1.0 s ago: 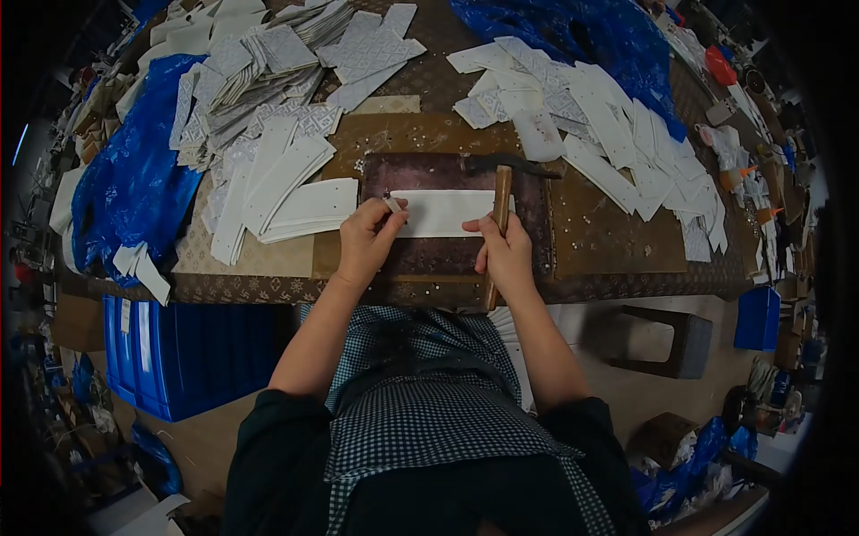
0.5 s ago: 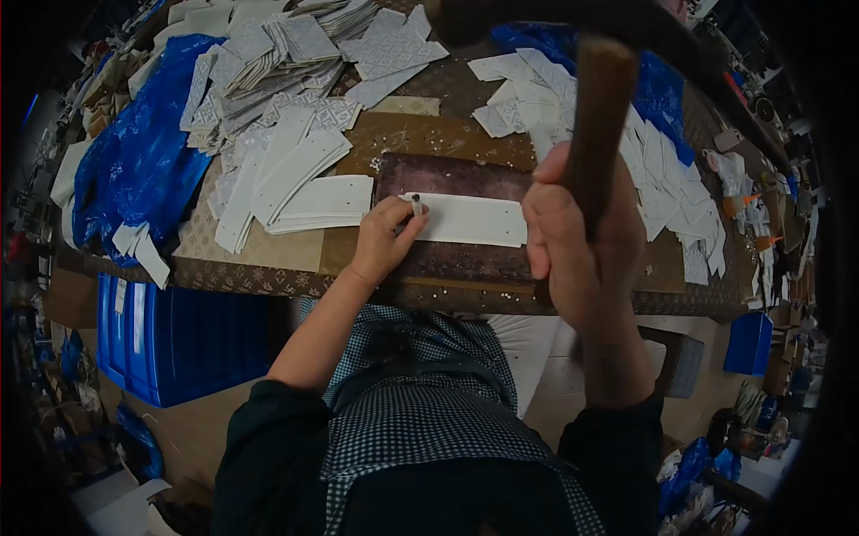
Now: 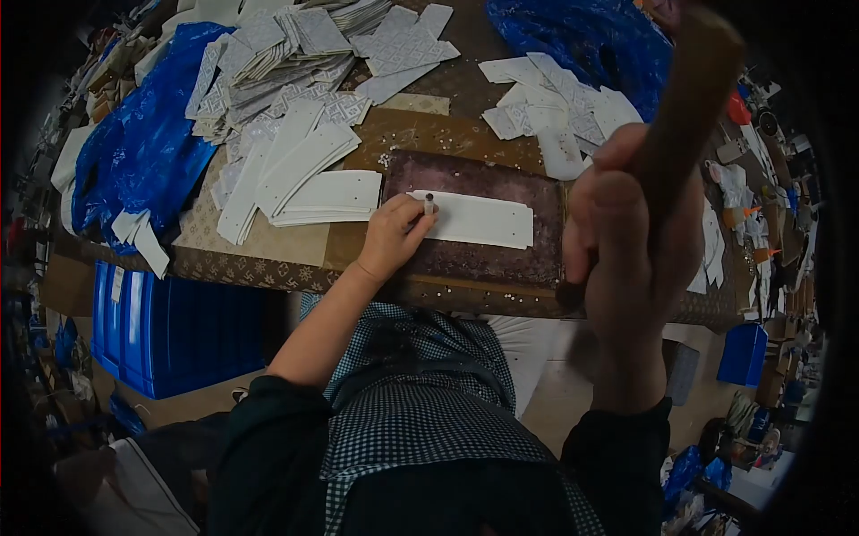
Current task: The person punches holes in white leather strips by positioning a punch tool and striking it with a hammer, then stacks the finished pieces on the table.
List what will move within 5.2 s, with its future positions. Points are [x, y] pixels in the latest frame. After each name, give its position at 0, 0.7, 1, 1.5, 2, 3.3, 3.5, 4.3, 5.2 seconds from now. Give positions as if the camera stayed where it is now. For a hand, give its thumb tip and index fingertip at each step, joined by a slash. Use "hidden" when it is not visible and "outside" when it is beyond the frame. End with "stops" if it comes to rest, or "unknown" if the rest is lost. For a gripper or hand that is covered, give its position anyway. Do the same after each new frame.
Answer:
wooden-handled hammer: [682, 114] [569, 226] [569, 223] [572, 224] [606, 202] [568, 228] [568, 228] [566, 228] [718, 225]
small white-wrapped hole punch: [428, 205] [423, 202] [435, 187] [514, 193] [524, 197] [522, 195] [502, 180] [526, 219] [529, 219]
left hand: [432, 218]/[431, 209] [428, 216]/[425, 207] [446, 195]/[438, 196] [517, 203]/[517, 195] [524, 207]/[523, 199] [523, 208]/[517, 200] [508, 192]/[499, 190] [525, 230]/[526, 223] [525, 231]/[521, 223]
right hand: [563, 184]/[568, 179] [552, 233]/[546, 238] [549, 235]/[545, 238] [550, 235]/[545, 240] [586, 227]/[585, 226] [548, 238]/[540, 239] [549, 237]/[543, 239] [543, 245]/[539, 247] [668, 258]/[665, 238]

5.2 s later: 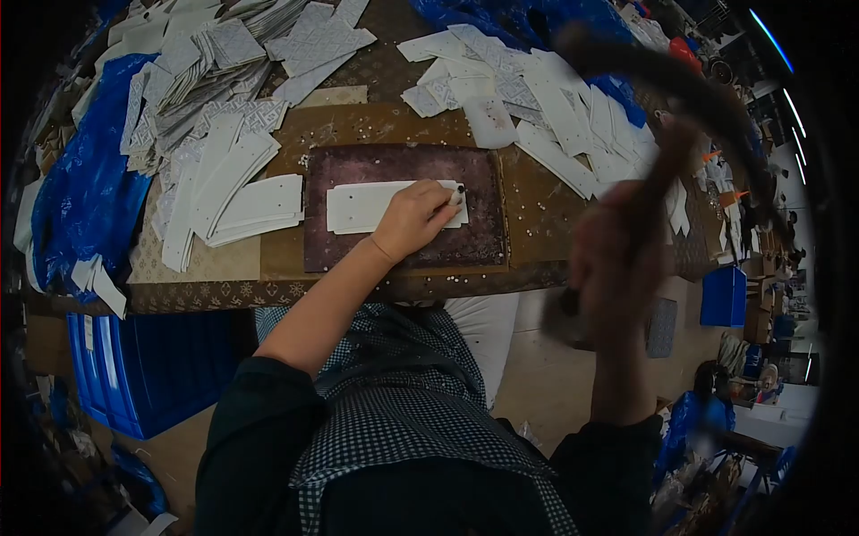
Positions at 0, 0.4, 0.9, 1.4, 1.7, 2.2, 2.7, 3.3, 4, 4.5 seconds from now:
wooden-handled hammer: [664, 167] [510, 196] [503, 198] [511, 201] [510, 197] [465, 213] [479, 214] stops
small white-wrapped hole punch: [458, 196] [457, 194] [391, 170] [360, 210] [311, 146] [327, 185] [352, 219] [368, 230] [355, 238] [315, 209]
small stack of white leather strips: [383, 208] [383, 208] [383, 208] [414, 220] [363, 110] [378, 116] [418, 162] [403, 181] [414, 186] [352, 167]
left hand: [455, 209]/[450, 201] [452, 208]/[452, 198] [401, 182]/[402, 175] [363, 233]/[353, 202] [336, 149]/[327, 158] [355, 180]/[348, 187] [369, 230]/[380, 219] [378, 240]/[395, 232] [376, 244]/[378, 239] [328, 201]/[336, 203]
right hand: [604, 216]/[600, 193] [496, 212]/[491, 217] [486, 212]/[480, 216] [492, 213]/[486, 215] [490, 212]/[483, 215] [460, 230]/[458, 237] [441, 252]/[442, 228] [425, 275]/[425, 255] [431, 278]/[437, 262] [422, 318]/[422, 296]

